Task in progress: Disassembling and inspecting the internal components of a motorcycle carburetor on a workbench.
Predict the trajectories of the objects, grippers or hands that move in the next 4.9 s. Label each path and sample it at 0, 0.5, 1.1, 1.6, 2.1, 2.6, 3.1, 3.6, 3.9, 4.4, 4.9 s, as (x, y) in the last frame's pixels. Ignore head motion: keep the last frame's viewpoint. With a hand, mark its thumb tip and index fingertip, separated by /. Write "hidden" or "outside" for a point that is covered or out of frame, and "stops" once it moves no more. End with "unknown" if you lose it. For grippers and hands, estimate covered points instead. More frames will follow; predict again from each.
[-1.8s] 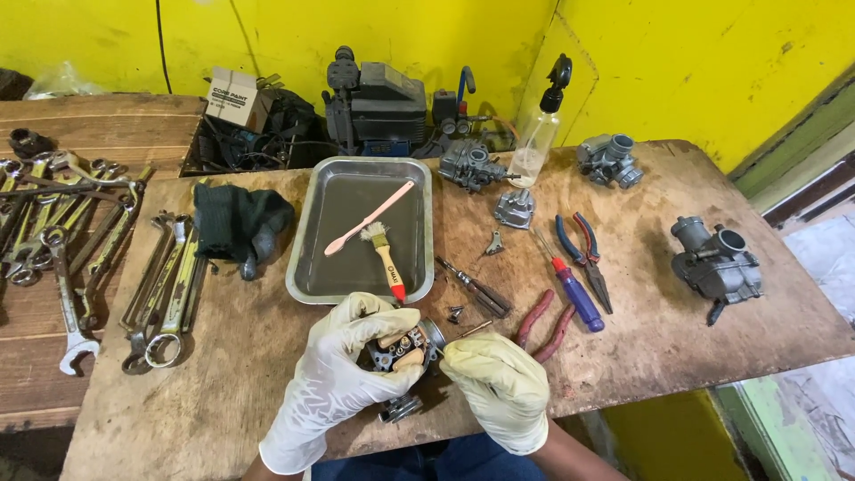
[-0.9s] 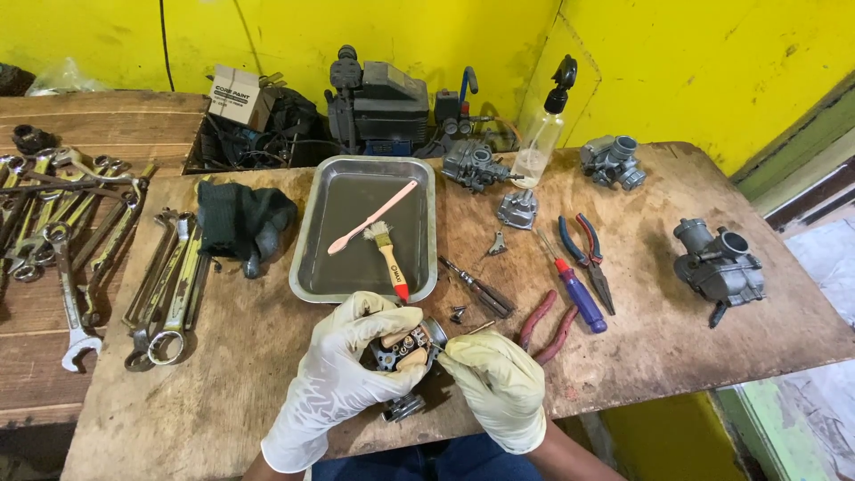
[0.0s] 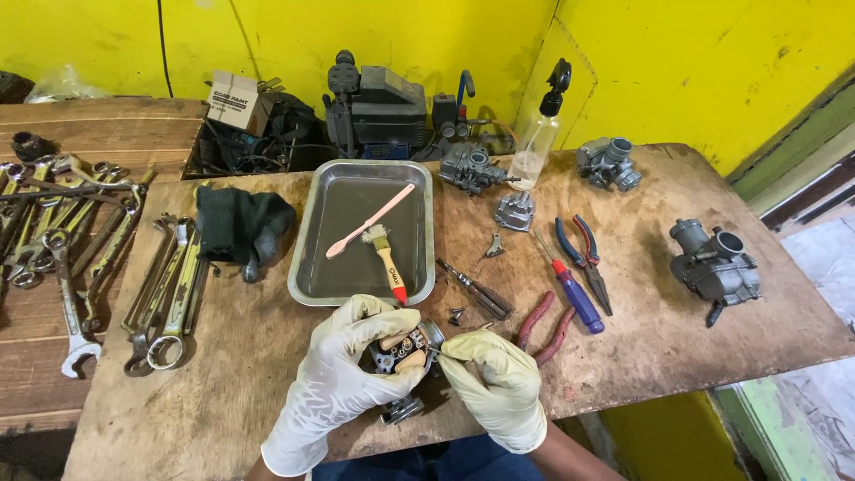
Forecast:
open carburetor body with tan floats: (405, 359) (405, 360) (405, 360) (405, 359) (407, 360) (407, 352) (415, 333) (486, 226) (501, 174) (487, 201) (481, 214)
left hand: (403, 343)/(420, 316) (409, 344)/(420, 316) (404, 346)/(420, 320) (412, 348)/(418, 321) (408, 347)/(424, 324) (422, 354)/(411, 319) (430, 339)/(409, 313) (499, 236)/(481, 207) (507, 171)/(499, 150) (491, 200)/(481, 171) (495, 221)/(481, 189)
right hand: (440, 355)/(454, 355) (444, 352)/(457, 356) (440, 354)/(455, 360) (429, 362)/(440, 354) (443, 370)/(444, 361) (448, 363)/(447, 360) (447, 339)/(447, 343) (515, 237)/(508, 239) (514, 179)/(512, 173) (496, 199)/(497, 195) (493, 205)/(497, 198)

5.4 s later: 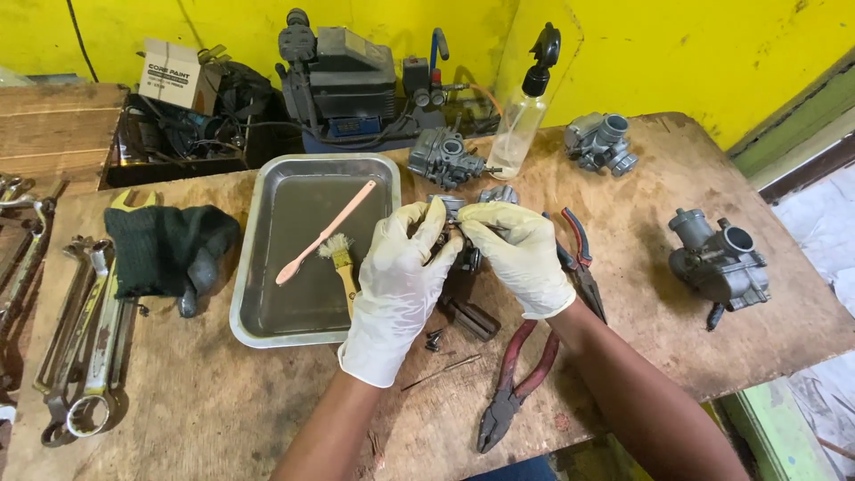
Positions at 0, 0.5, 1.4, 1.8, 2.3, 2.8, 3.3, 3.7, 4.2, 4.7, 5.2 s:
left hand: (452, 236)/(441, 205) (459, 239)/(441, 207) (463, 240)/(444, 215) (458, 233)/(448, 211) (444, 233)/(444, 218) (445, 235)/(444, 221) (443, 235)/(444, 219) (443, 241)/(445, 226) (449, 249)/(453, 237) stops
right hand: (462, 224)/(467, 210) (459, 224)/(464, 211) (462, 221)/(465, 211) (461, 222)/(467, 212) (461, 226)/(466, 213) (461, 228)/(461, 226) (461, 230)/(462, 226) (461, 232)/(464, 227) (463, 233)/(467, 230) (463, 234)/(468, 232) (460, 233)/(465, 225)

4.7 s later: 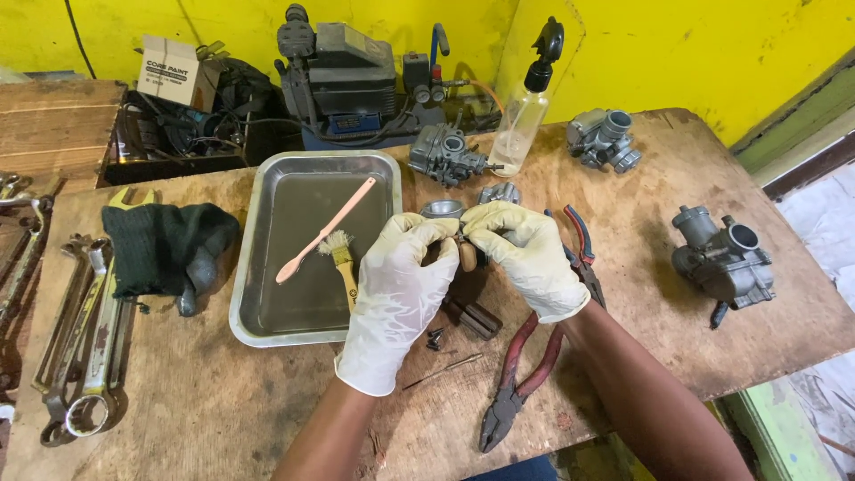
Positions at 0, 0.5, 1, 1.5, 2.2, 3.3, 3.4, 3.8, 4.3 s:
right hand: (466, 231)/(471, 229) (463, 230)/(468, 222) (460, 236)/(464, 212) (461, 236)/(460, 208) (463, 222)/(458, 205) (462, 223)/(462, 209) (461, 222)/(461, 206) (461, 230)/(459, 210) (461, 223)/(468, 207)

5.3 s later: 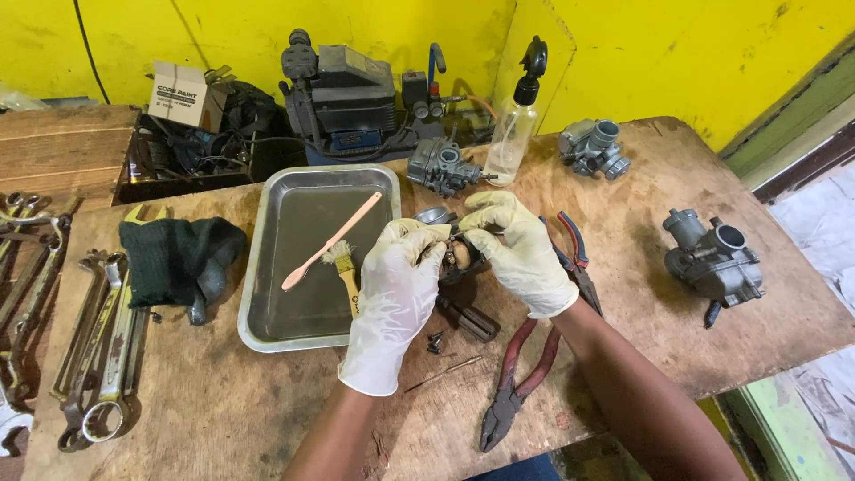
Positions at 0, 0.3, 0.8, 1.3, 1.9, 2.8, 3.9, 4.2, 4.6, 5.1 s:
left hand: (440, 244)/(445, 236) (440, 245)/(443, 237) (438, 247)/(445, 242) (439, 245)/(444, 238) (438, 246)/(435, 210) (426, 281)/(416, 209) (434, 269)/(430, 219) (439, 252)/(420, 225) (424, 270)/(431, 234) (434, 267)/(421, 221)

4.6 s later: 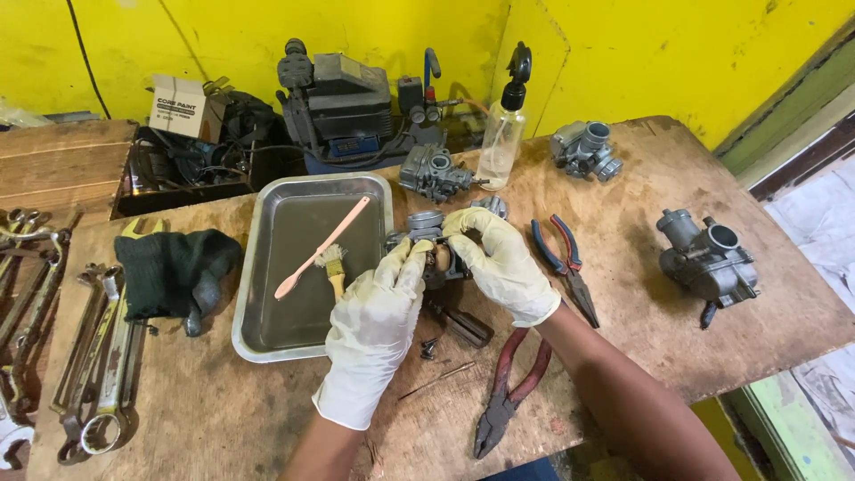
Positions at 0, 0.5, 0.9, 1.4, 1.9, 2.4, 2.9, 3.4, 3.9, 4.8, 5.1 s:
open carburetor body with tan floats: (433, 253) (430, 252) (433, 252) (429, 253) (425, 264) (417, 278) (389, 295) stops
left hand: (414, 278)/(420, 242) (424, 274)/(408, 230) (426, 256)/(393, 224) (415, 260)/(411, 241) (411, 290)/(424, 249) (417, 292)/(417, 248) (426, 293)/(395, 220) (471, 336)/(364, 226) (452, 400)/(340, 239) (459, 410)/(397, 237) (446, 438)/(388, 242)
right hand: (451, 237)/(448, 232) (447, 236)/(446, 232) (449, 238)/(446, 233) (450, 236)/(446, 231) (442, 261)/(444, 257) (490, 294)/(494, 293) (491, 307)/(495, 299) (387, 299)/(388, 300) (398, 334)/(402, 338) (433, 231)/(410, 226) (407, 286)/(415, 300)

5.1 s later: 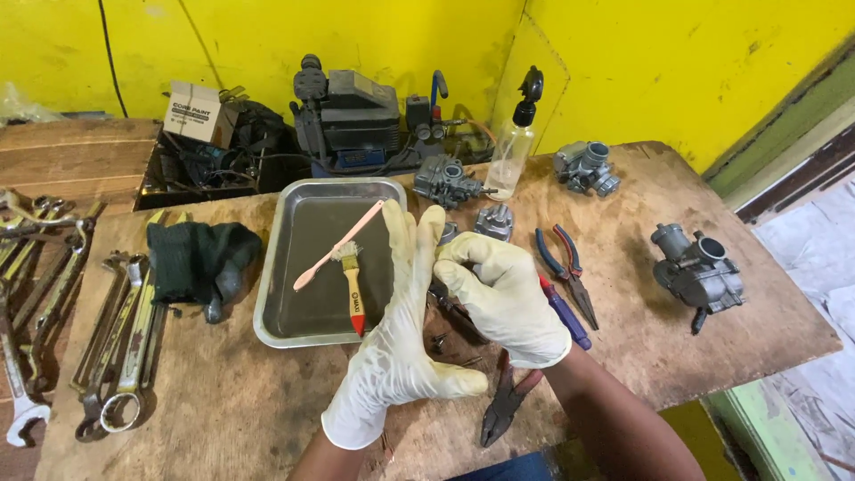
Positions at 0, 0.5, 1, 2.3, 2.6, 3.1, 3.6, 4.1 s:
open carburetor body with tan floats: (445, 246) (445, 246) (445, 246) (445, 246) (445, 246) (445, 246) (445, 246) (461, 268)
left hand: (478, 390)/(427, 223) (458, 375)/(438, 223) (488, 371)/(403, 211) (486, 364)/(425, 219) (425, 421)/(392, 212) (418, 312)/(347, 193) (432, 274)/(397, 214) (439, 274)/(431, 249)
right hand: (437, 267)/(442, 282) (442, 282)/(443, 287) (444, 282)/(408, 281) (421, 278)/(423, 277) (422, 299)/(434, 313) (504, 270)/(495, 263) (492, 311)/(503, 308) (476, 268)/(465, 252)

